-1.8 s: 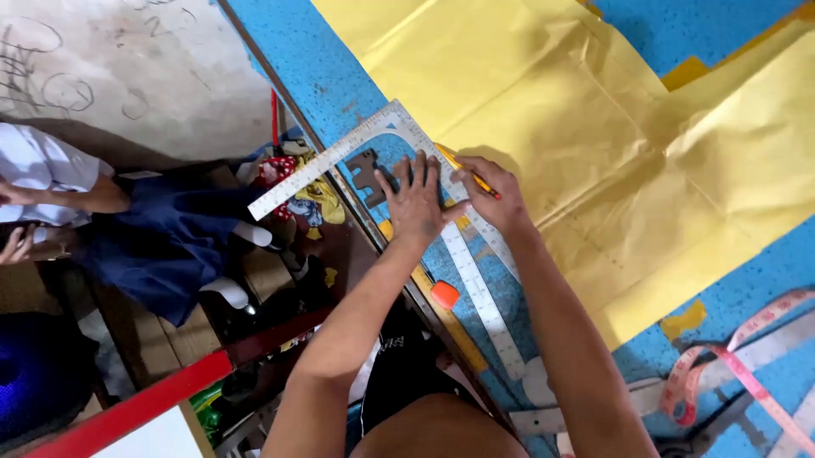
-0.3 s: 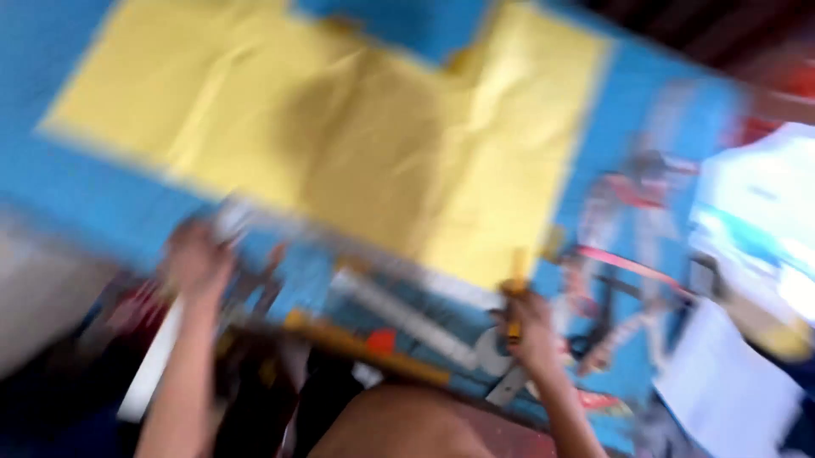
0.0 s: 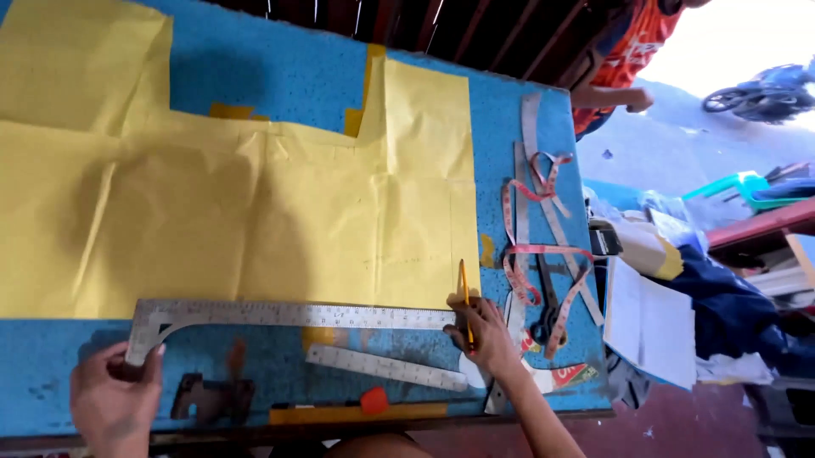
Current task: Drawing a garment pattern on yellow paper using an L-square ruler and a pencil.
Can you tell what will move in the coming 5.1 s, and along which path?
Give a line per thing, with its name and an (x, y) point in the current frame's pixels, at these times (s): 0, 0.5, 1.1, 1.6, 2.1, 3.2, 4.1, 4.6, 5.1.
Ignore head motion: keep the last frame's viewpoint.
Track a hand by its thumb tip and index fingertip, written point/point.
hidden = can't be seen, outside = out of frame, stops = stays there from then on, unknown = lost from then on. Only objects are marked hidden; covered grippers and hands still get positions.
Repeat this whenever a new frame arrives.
metal L-square ruler: (274, 313) (191, 294) (151, 298) (165, 310) (172, 321) (150, 321) (134, 309) (179, 312) (145, 313)
yellow-orange pencil: (466, 303) (392, 294) (360, 289) (369, 291) (372, 291) (357, 294) stops
left hand: (157, 348)/(131, 349) (57, 325)/(28, 328) (79, 310)/(33, 302) (81, 313)/(20, 306) (77, 320)/(16, 320) (86, 321)/(11, 316) (89, 307)/(18, 313) unknown
right hand: (447, 330)/(451, 305) (374, 317)/(382, 305) (337, 313)/(344, 296) (345, 324)/(353, 299) (348, 328)/(358, 300) (335, 328)/(341, 308) (336, 324)/(343, 302) (340, 326)/(349, 308) (339, 327)/(347, 311)

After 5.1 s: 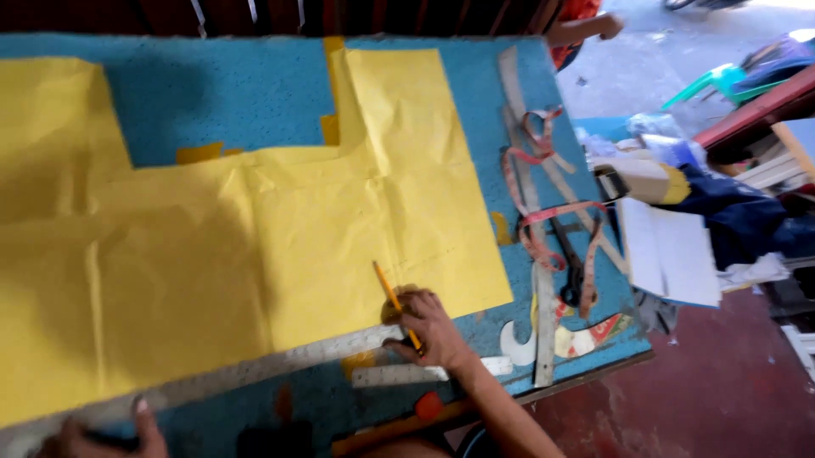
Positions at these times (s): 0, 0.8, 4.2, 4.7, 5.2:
left hand: (140, 403)/(86, 428) (150, 402)/(74, 424) (138, 407)/(73, 424) (139, 407)/(73, 423) (141, 397)/(63, 413)

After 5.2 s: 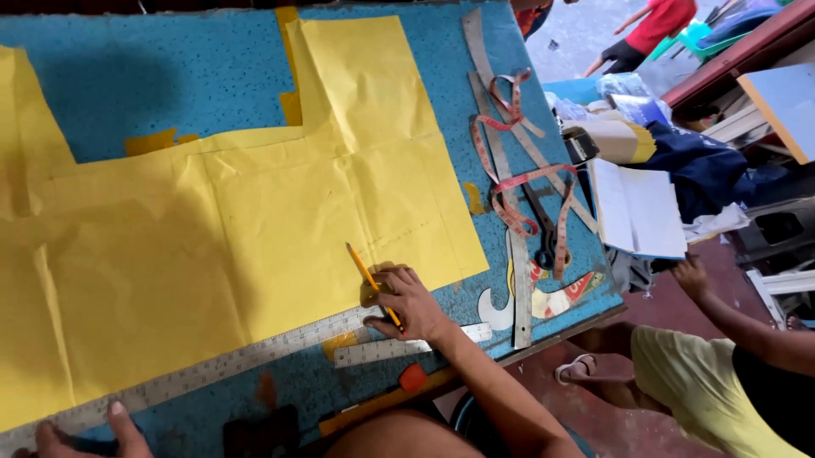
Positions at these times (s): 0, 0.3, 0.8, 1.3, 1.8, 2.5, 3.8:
metal L-square ruler: (172, 384) (179, 386) (194, 385) (206, 384) (208, 381) (202, 382) (210, 352)
yellow-orange pencil: (374, 286) (370, 293) (368, 291) (374, 293) (376, 292) (372, 294) (159, 340)
left hand: (110, 403)/(22, 429) (122, 408)/(48, 434) (123, 410)/(47, 435) (109, 424)/(38, 439) (110, 421)/(42, 436) (122, 410)/(49, 433) (132, 410)/(63, 436)
right hand: (362, 324)/(365, 307) (359, 328)/(368, 310) (359, 329)/(359, 312) (368, 331)/(367, 313) (368, 329)/(367, 311) (363, 329)/(362, 314) (178, 367)/(162, 350)

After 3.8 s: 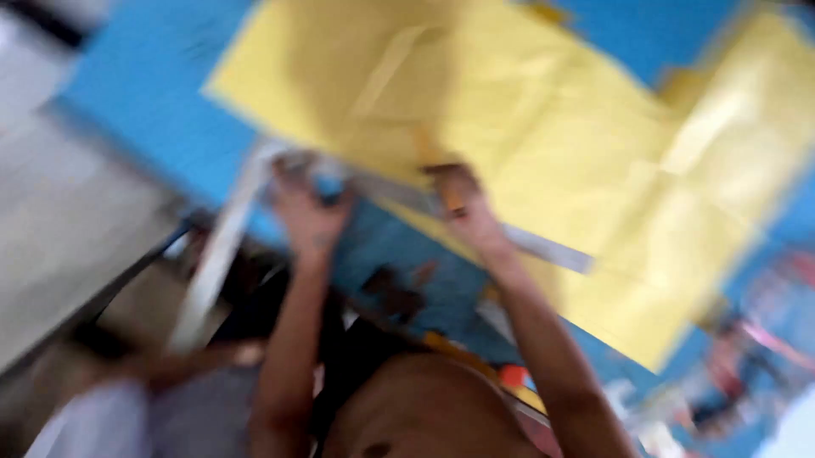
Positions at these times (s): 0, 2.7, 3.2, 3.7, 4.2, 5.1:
metal L-square ruler: (407, 197) (370, 183) (370, 183) (370, 183) (406, 200) (396, 224)
yellow-orange pencil: (441, 172) hidden outside (632, 307) (597, 302) (586, 317)

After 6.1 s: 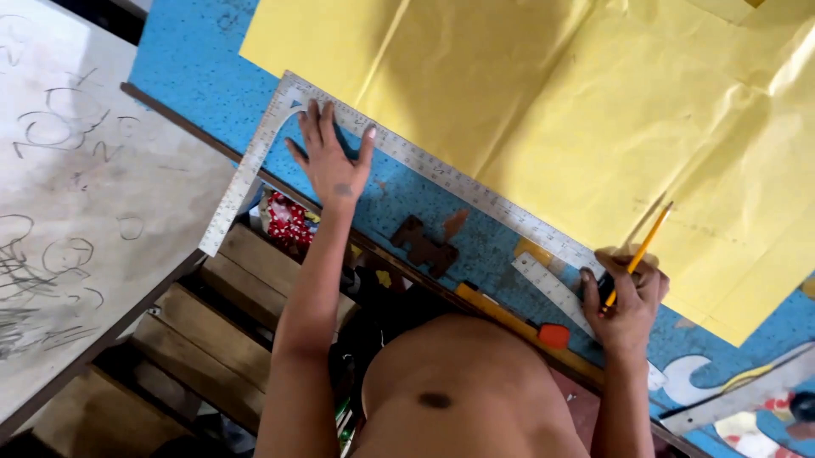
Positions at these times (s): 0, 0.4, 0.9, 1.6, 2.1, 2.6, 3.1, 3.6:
metal L-square ruler: (423, 163) (422, 164) (424, 165) (425, 164) (423, 164) (418, 162) (417, 153) (414, 143)
yellow-orange pencil: (638, 254) (636, 258) (640, 257) (641, 256) (637, 255) (637, 253) (531, 209) (358, 103)
right hand: (585, 273)/(600, 256) (584, 270)/(597, 256) (585, 276)/(603, 256) (585, 276)/(603, 256) (583, 271)/(599, 255) (585, 267)/(600, 253) (526, 232)/(526, 198) (361, 112)/(349, 94)

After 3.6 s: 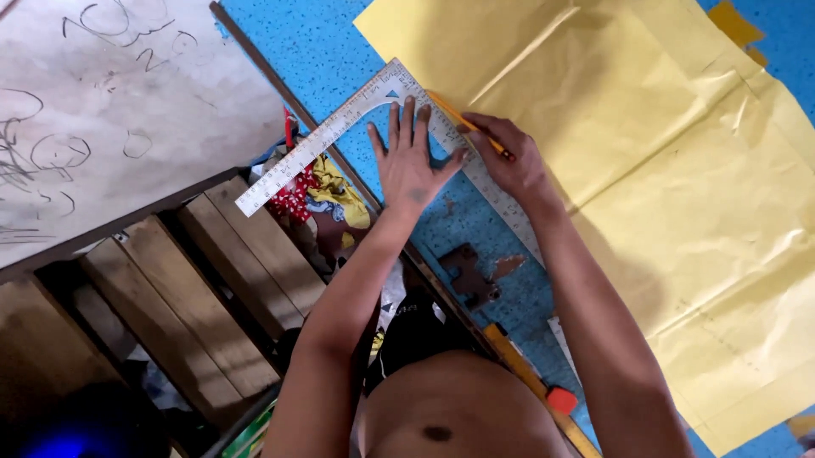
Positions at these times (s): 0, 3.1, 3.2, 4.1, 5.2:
metal L-square ruler: (478, 172) hidden outside (572, 218) (562, 177)
yellow-orange pencil: (469, 125) (810, 397) (806, 395) outside (804, 425)
right hand: (468, 134)/(464, 113) (739, 391)/(759, 390) (732, 388)/(758, 389) (794, 420)/(811, 419) (769, 419)/(812, 409)

